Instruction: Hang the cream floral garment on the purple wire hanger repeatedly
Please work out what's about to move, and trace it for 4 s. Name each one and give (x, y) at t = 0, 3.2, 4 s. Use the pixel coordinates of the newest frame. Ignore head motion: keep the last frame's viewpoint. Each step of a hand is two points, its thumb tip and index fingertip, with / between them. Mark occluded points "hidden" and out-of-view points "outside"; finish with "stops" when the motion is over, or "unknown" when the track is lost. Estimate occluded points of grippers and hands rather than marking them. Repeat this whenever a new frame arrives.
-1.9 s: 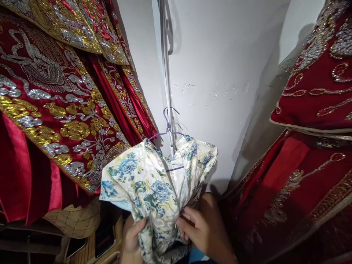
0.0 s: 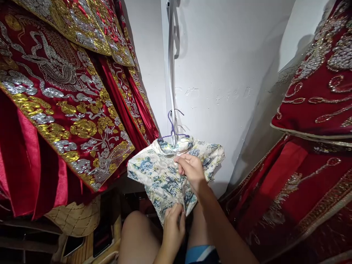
cream floral garment: (173, 176) (185, 203) (172, 192)
left hand: (181, 211)/(184, 218) (168, 205)/(157, 211) (146, 172)/(137, 181)
right hand: (176, 157)/(176, 163) (194, 165)/(189, 160) (195, 161)/(198, 164)

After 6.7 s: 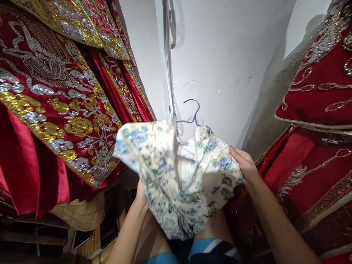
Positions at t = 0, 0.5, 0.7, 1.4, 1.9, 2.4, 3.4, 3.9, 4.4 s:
cream floral garment: (177, 176) (177, 180) (177, 181) (167, 176) (166, 179) (174, 172) (173, 175) (182, 181) (188, 200)
purple wire hanger: (190, 136) (176, 144) stops
left hand: (145, 164)/(159, 162) (168, 193)/(162, 182) (173, 197)/(166, 187) (180, 200)/(174, 194) (158, 197)/(139, 194) (182, 199)/(183, 206) (158, 137)/(158, 139) (139, 179)/(138, 184) (184, 174)/(186, 177)
right hand: (228, 149)/(223, 153) (221, 149)/(214, 153) (233, 164)/(227, 164) (181, 195)/(185, 209) (184, 194)/(184, 206) (185, 171)/(185, 180) (181, 155)/(184, 161) (189, 179)/(191, 187) (194, 176)/(185, 186)

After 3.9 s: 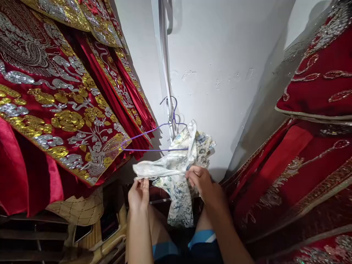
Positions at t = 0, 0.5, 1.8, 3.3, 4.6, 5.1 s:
cream floral garment: (180, 175) (186, 193) (174, 179) (181, 172) hidden hidden
left hand: (137, 173)/(136, 179) (183, 167)/(185, 170) (143, 164)/(140, 165) (149, 138)/(147, 137) unknown
right hand: (187, 173)/(190, 180) (193, 170)/(184, 180) (193, 148)/(201, 153) (226, 143)/(218, 144) (231, 224)/(207, 221) (217, 204)/(201, 203)

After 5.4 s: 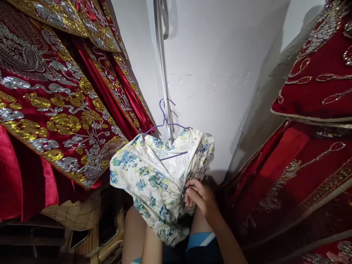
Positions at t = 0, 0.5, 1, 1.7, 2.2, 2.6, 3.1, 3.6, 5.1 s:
cream floral garment: (162, 180) (158, 175) (166, 165) (165, 170) (167, 172) (167, 168) (180, 176) (189, 204) (167, 185)
right hand: (186, 189)/(185, 189) (175, 186)/(175, 195) (174, 192)/(173, 199) (170, 141)/(164, 145) (168, 152)/(166, 157) (169, 183)/(167, 191) (183, 195)/(184, 206) (194, 177)/(175, 185) (186, 157)/(186, 160)

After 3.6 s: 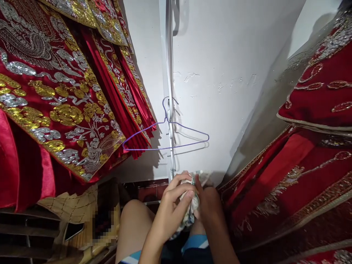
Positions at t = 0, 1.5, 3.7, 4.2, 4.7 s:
cream floral garment: (188, 203) (167, 183) (179, 164) (127, 203) (175, 171)
purple wire hanger: (167, 135) (167, 135) (148, 127) (134, 172) (189, 124)
left hand: (192, 192)/(200, 194) (149, 143)/(148, 140) (142, 136)/(140, 144) unknown
right hand: (195, 177)/(175, 184) (187, 157)/(187, 160) (225, 128)/(196, 138) (188, 159)/(184, 160) (236, 138)/(229, 141)

